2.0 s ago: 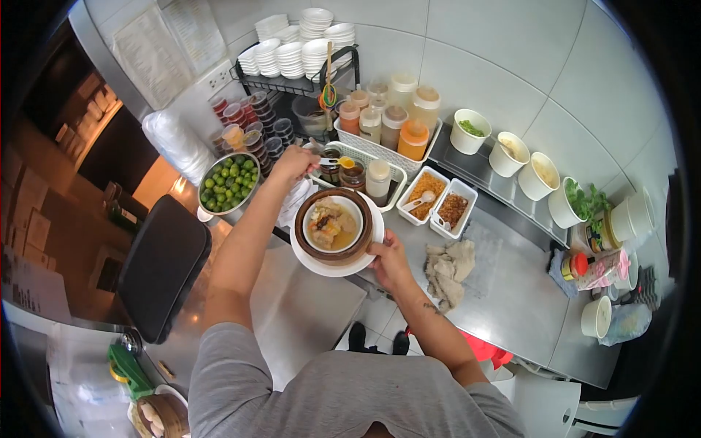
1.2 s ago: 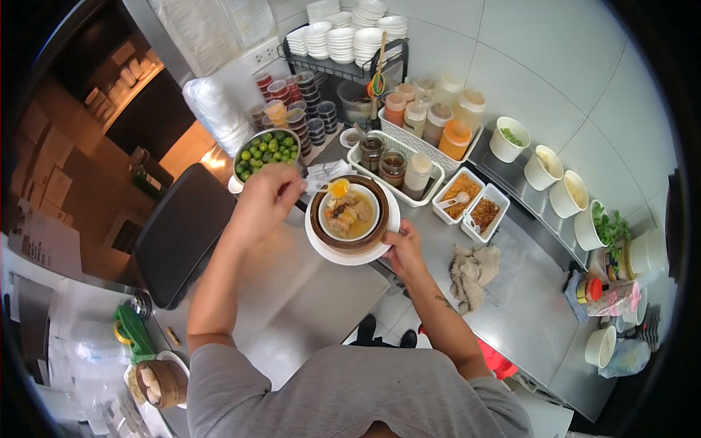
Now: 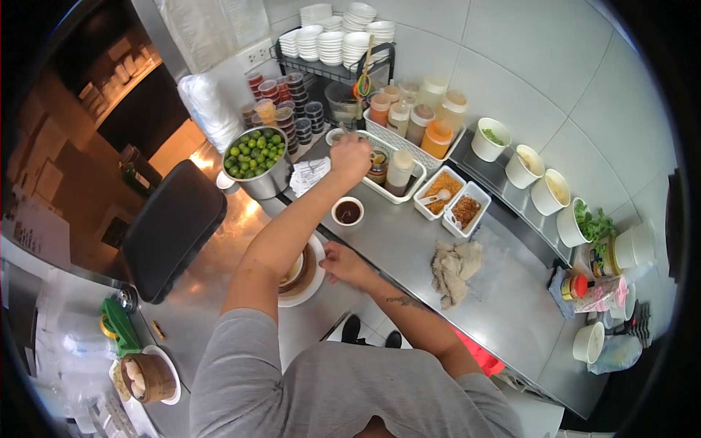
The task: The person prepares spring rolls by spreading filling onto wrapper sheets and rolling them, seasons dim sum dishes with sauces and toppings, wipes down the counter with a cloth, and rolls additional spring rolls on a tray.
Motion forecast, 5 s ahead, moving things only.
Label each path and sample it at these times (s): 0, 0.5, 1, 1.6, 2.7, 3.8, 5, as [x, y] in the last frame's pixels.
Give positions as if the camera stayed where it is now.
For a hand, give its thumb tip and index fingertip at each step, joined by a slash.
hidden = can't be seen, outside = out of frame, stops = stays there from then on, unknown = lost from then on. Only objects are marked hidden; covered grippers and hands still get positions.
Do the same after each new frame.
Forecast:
translucent squeeze bottle of brown sauce: [399, 172] [403, 167] [241, 274] [221, 291] [111, 396] [137, 412] [116, 357]
beige wiping cloth: [456, 270] [455, 261] [380, 278] [411, 254] stops
bamboo steamer of white dumplings: [138, 378] [138, 378] [138, 378] [138, 378] [123, 361] [136, 380] [172, 334]
left hand: [366, 150]/[362, 148] [410, 178]/[389, 161] [238, 288]/[230, 262] [231, 312]/[218, 290] [119, 411]/[107, 396] [147, 415]/[134, 406] [131, 361]/[109, 346]
right hand: [320, 266]/[318, 254] [440, 283]/[437, 264] [376, 281]/[369, 264] [322, 273]/[325, 255] [123, 343]/[131, 342] [138, 368]/[146, 365] [216, 323]/[212, 308]

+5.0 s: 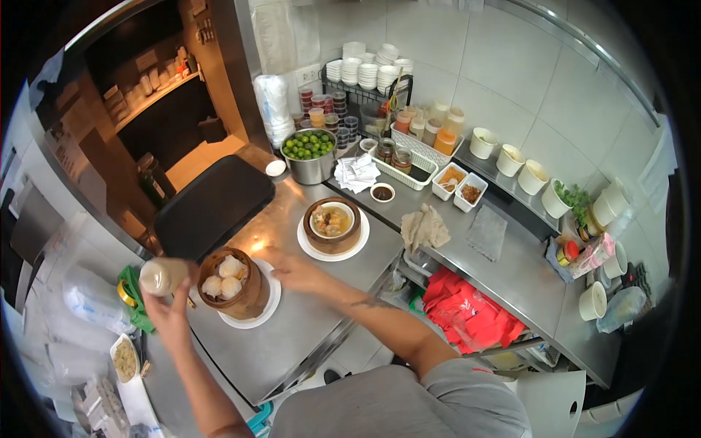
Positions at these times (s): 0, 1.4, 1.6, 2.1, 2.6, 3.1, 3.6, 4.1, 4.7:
bamboo steamer of pork ribs with white plate: [332, 226] [332, 226] [332, 226] [317, 226] [289, 228] stops
translucent squeeze bottle of brown sauce: [164, 276] [424, 162] stops
beige wiping cloth: [424, 229] [424, 229] [424, 229] [424, 229] [424, 229] [435, 222] [350, 265] [268, 361] [375, 282]
bamboo steamer of white dumplings: [227, 279] [227, 279] [227, 279] [212, 267] [212, 261] stops
bamboo dumpling steamer with white plate: [249, 299] [249, 299] [249, 299] [236, 286] [236, 284] [235, 278] stops
wooden clothespin: [187, 299] [187, 299] [187, 299] [187, 299] [187, 299] [189, 301] [197, 285] stops
left hand: [185, 280]/[158, 265] [281, 301]/[287, 301] [267, 298]/[276, 297] [232, 313]/[226, 312] [235, 312]/[236, 311] [179, 291]/[180, 295] [190, 285]/[195, 286] [172, 278]/[173, 279] [209, 363]/[213, 364]
right hand: [272, 269]/[268, 258] [411, 232]/[411, 221] [371, 239]/[373, 229] [350, 228]/[347, 225] [318, 230]/[321, 226] [429, 227]/[433, 210] [341, 276]/[334, 260] [266, 375]/[250, 372] [376, 289]/[368, 271]

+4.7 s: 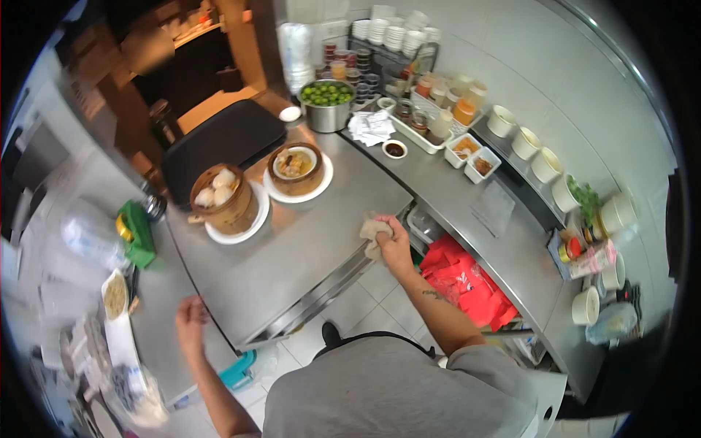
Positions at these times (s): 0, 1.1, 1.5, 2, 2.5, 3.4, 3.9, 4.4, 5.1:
beige wiping cloth: [376, 233] [165, 349] [152, 343] [145, 350] [149, 354] stops
portion of orange minced filling: hidden hidden hidden hidden hidden hidden [80, 357] [74, 404] [101, 429]
left hand: [197, 299]/[200, 300] [175, 361]/[160, 342] [169, 353]/[150, 337] [162, 356]/[143, 335] [106, 414]/[103, 411] [74, 352]/[74, 349] [84, 366]/[84, 362] [75, 408]/[77, 405] [101, 430]/[95, 424]
right hand: [376, 240]/[371, 220] [178, 303]/[167, 292] [152, 213]/[139, 200] [161, 191]/[149, 176] [103, 292]/[95, 278] [78, 398]/[78, 385] [73, 372]/[75, 367] [93, 403]/[93, 396] [106, 433]/[100, 428]

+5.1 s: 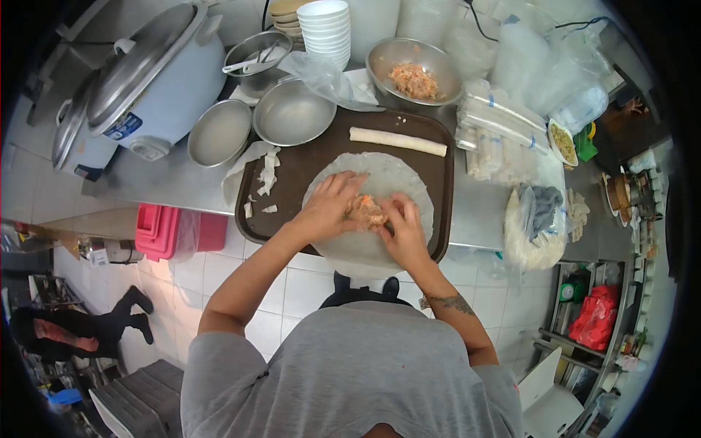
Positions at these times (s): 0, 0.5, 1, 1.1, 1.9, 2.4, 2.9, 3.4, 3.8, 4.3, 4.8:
portion of orange minced filling: [368, 210] [371, 210] [368, 209] [364, 209] [348, 206] [378, 213] [388, 216] [375, 213] [372, 212] [374, 214] [359, 209]
left hand: [360, 209]/[363, 191] [355, 219]/[364, 198] [349, 215]/[356, 205] [347, 214]/[354, 202] [339, 215]/[347, 196] [365, 217]/[367, 203] [395, 222]/[399, 201] [390, 225]/[395, 213] [391, 224]/[396, 213] [366, 222]/[370, 211] [343, 218]/[349, 200]
right hand: [378, 225]/[381, 208] [385, 224]/[386, 206] [376, 221]/[375, 206] [380, 222]/[380, 204] [354, 218]/[355, 193] [385, 224]/[387, 203] [402, 228]/[405, 208] [411, 234]/[414, 213] [406, 230]/[409, 205] [385, 227]/[386, 206] [363, 219]/[364, 197]

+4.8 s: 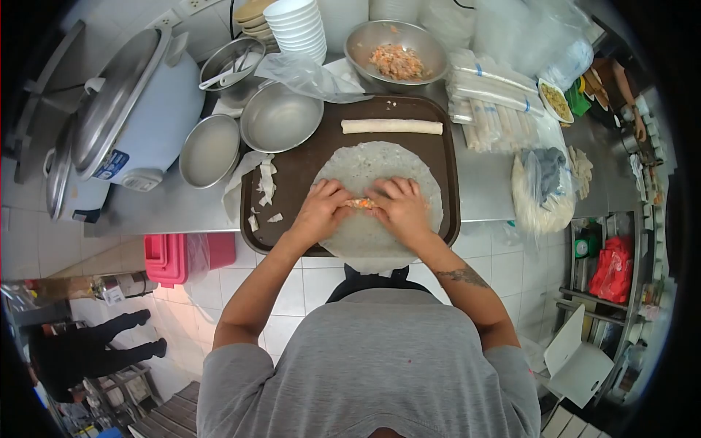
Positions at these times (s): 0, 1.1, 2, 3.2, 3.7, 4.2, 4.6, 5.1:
portion of orange minced filling: [365, 203] [372, 203] [374, 205] [368, 204] [384, 205] [370, 203] [368, 203] [380, 208]
left hand: [350, 214]/[353, 195] [318, 204]/[320, 203] [388, 59]/[391, 59] [339, 211]/[342, 193] [381, 214]/[384, 201] [341, 267]/[354, 244] [341, 254]/[350, 247] [335, 231]/[345, 216]
right hand: [371, 212]/[368, 190] [340, 210]/[333, 192] [416, 220]/[415, 196] [370, 214]/[362, 197] [425, 221]/[416, 192] [404, 220]/[399, 190] [380, 219]/[372, 194] [440, 200]/[432, 182]

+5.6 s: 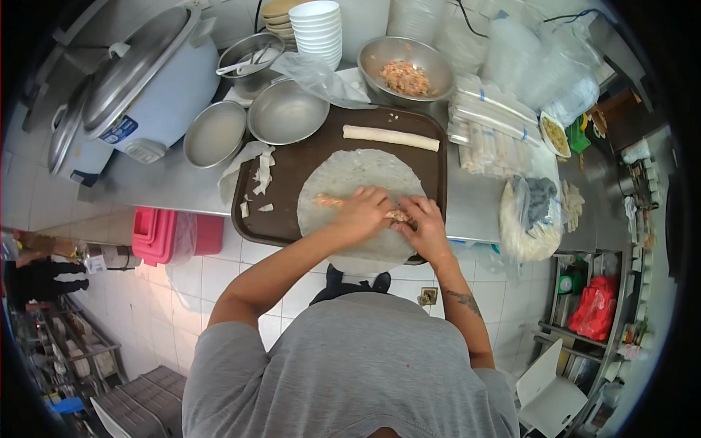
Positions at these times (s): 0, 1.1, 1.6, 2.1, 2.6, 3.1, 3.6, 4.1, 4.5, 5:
round spring roll wrapper: [361, 210] [361, 210] [361, 210] [361, 210] [361, 210] [361, 210] [361, 210] [363, 211] [361, 203] [371, 187]
left hand: [386, 222]/[389, 207] [321, 209]/[324, 195] [312, 207]/[314, 196] [300, 199]/[305, 195] [313, 205]/[315, 199] [335, 135]/[330, 131] [403, 78]/[405, 76] [336, 179]/[347, 168] [326, 245]/[336, 233] [348, 172]/[350, 166]
right hand: [402, 221]/[401, 207] [348, 212]/[346, 197] [327, 207]/[324, 193] [326, 214]/[323, 181] [414, 192]/[422, 167] [435, 219]/[439, 201] [407, 224]/[407, 208] [404, 256]/[394, 235] [393, 246]/[391, 239] [388, 218]/[390, 193]

